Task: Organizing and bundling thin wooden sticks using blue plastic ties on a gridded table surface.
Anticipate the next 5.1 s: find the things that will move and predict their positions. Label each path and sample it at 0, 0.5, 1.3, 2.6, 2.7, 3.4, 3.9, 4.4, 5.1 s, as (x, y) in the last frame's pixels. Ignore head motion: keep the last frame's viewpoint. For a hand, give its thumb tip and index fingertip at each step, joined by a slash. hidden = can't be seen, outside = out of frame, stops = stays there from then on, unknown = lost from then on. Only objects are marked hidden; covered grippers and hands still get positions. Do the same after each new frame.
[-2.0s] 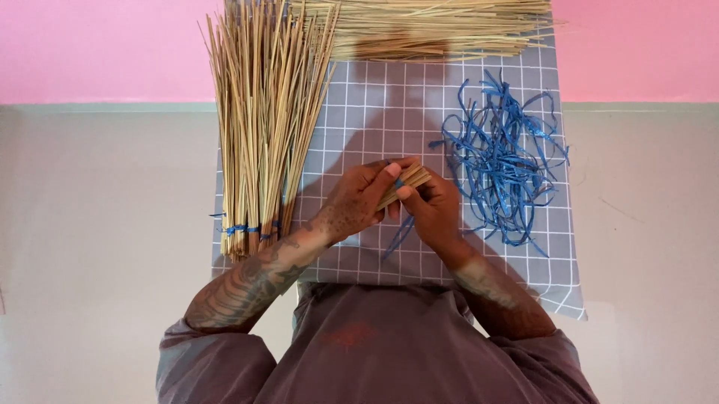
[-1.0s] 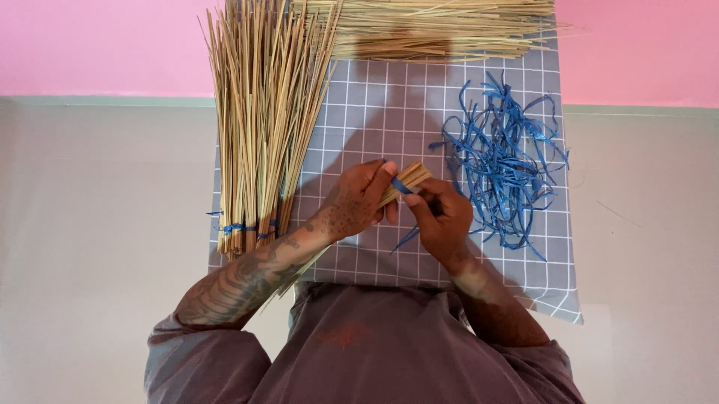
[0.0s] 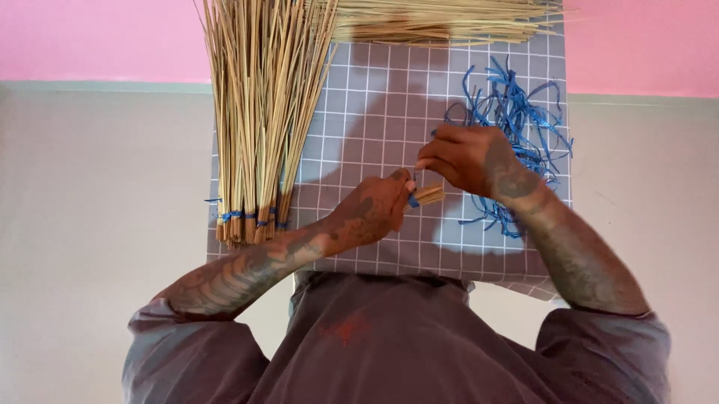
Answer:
bundle of thin wooden sticks: (427, 195) (321, 244) (340, 243) (335, 243) (336, 243) (453, 210) (349, 246) (392, 224) (315, 67)
blue plastic tie: (413, 199) (414, 193) (414, 185) (412, 177) (414, 177) (411, 171) (408, 168) (426, 202) hidden
left hand: (413, 187)/(401, 205) (408, 161)/(413, 183) (407, 157)/(410, 182) (404, 159)/(403, 166) (406, 159)/(405, 167) (439, 208)/(434, 212) (399, 156)/(398, 167) (420, 185)/(420, 196) (420, 164)/(416, 169)
right hand: (419, 160)/(421, 157) (396, 187)/(403, 181) (421, 188)/(423, 196) (408, 196)/(413, 196) (418, 196)/(418, 196) (436, 190)/(428, 192) (401, 181)/(404, 182) (428, 198)/(436, 209) (443, 167)/(439, 179)

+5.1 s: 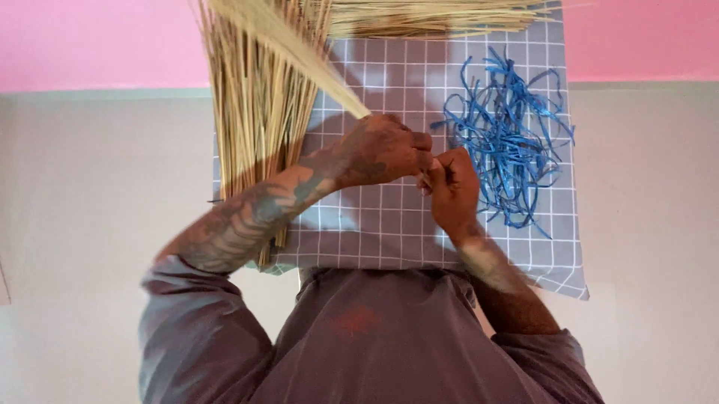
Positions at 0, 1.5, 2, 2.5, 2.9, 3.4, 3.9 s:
bundle of thin wooden sticks: (309, 65) (436, 88) (436, 88) (445, 95) (457, 105) (450, 107) (450, 105)
left hand: (418, 158)/(414, 163) (394, 169)/(397, 167) (395, 175)/(398, 174) (392, 177)/(397, 178) (395, 179)/(400, 178) (394, 179)/(397, 179) (388, 176)/(395, 179)
right hand: (441, 160)/(437, 171) (398, 177)/(402, 172) (402, 176)/(393, 176) (401, 181)/(394, 183) (402, 176)/(398, 179) (397, 174)/(396, 172) (396, 175)/(391, 176)

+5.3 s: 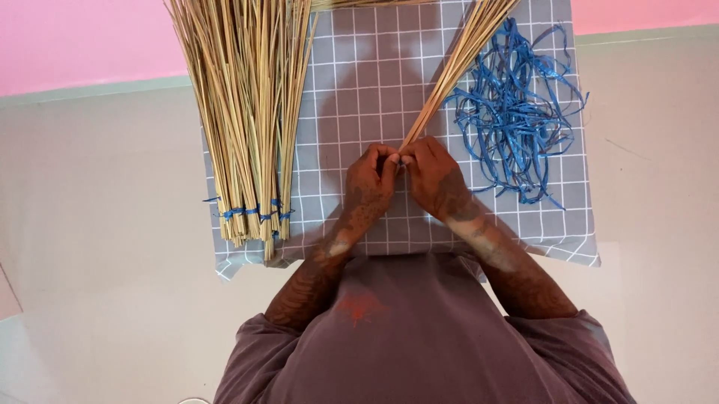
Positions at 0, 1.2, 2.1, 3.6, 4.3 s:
bundle of thin wooden sticks: (452, 73) (442, 75) (434, 76) stops
blue plastic tie: (401, 164) hidden (384, 164) (386, 157) (386, 154)
left hand: (394, 153)/(396, 156) (391, 164)/(387, 162) (377, 160)/(376, 165) (383, 157)/(389, 152) (382, 152)/(381, 150)
right hand: (405, 154)/(401, 157) (391, 153)/(391, 156) (390, 161)/(391, 164) stops

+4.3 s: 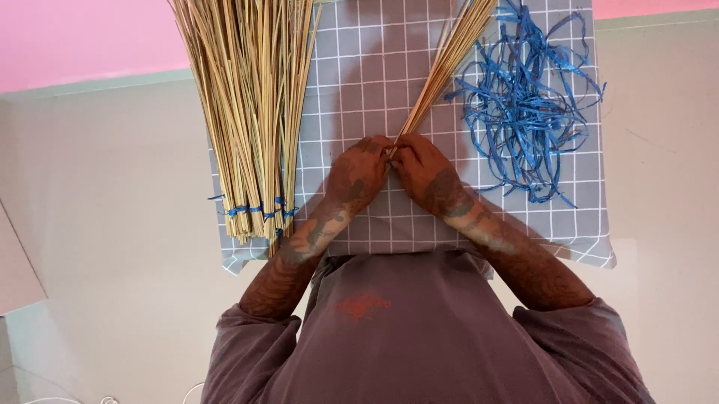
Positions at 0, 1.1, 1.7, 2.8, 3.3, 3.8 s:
blue plastic tie: (391, 153) hidden hidden (394, 160) (388, 175) (374, 208)
left hand: (387, 151)/(386, 148) (380, 164)/(379, 165) (388, 162)/(385, 150) (386, 149)/(389, 149) (387, 176)/(387, 166) (380, 213)/(378, 190)
right hand: (392, 160)/(398, 156) (389, 161)/(396, 159) (390, 168)/(395, 162) (401, 162)/(401, 161) (425, 138)/(423, 131) (415, 103)/(411, 86)

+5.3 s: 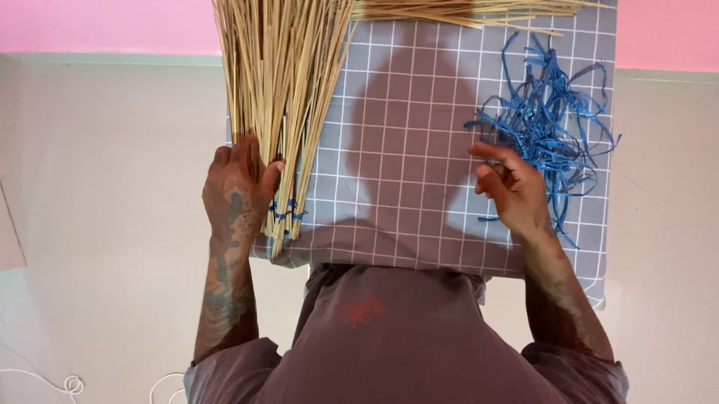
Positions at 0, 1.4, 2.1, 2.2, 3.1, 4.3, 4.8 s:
left hand: (283, 164)/(251, 139) (368, 153)/(342, 121) (381, 138)/(367, 111) (378, 134)/(366, 111) (368, 122)/(362, 105) (367, 122)/(363, 108) (368, 126)/(365, 113)
right hand: (480, 167)/(474, 146) (502, 141)/(498, 120) (473, 0)/(470, 3) outside outside outside outside

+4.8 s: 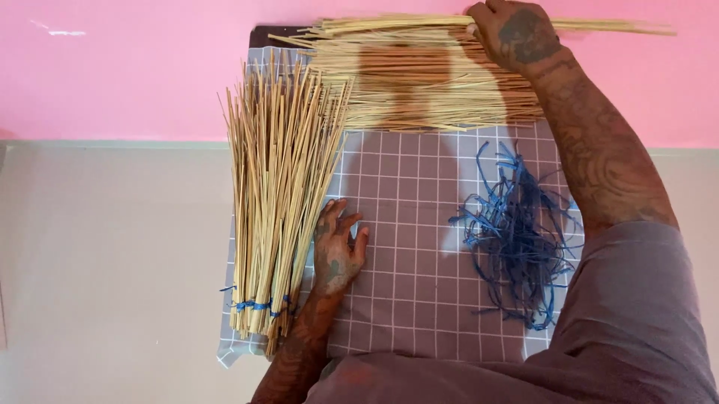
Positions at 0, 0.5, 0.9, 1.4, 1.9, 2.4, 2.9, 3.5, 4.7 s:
small bunch of thin wooden sticks: (483, 21) (489, 66) (500, 150) (466, 189) (479, 174) (478, 163) (465, 153) (441, 148) (440, 166)
left hand: (363, 228)/(360, 215) (364, 230)/(360, 218) (396, 251)/(388, 224) (424, 257)/(414, 219) (430, 246)/(434, 247) (428, 249)/(433, 234) (417, 242)/(427, 243) (420, 221)/(431, 233) (435, 246)/(440, 231)
right hand: (476, 35)/(470, 5) outside/(483, 6) (513, 164)/(468, 163) (431, 221)/(431, 221) (466, 224)/(426, 209) (442, 209)/(416, 210) (428, 206)/(408, 223) (440, 197)/(430, 198) (482, 167)/(504, 157)

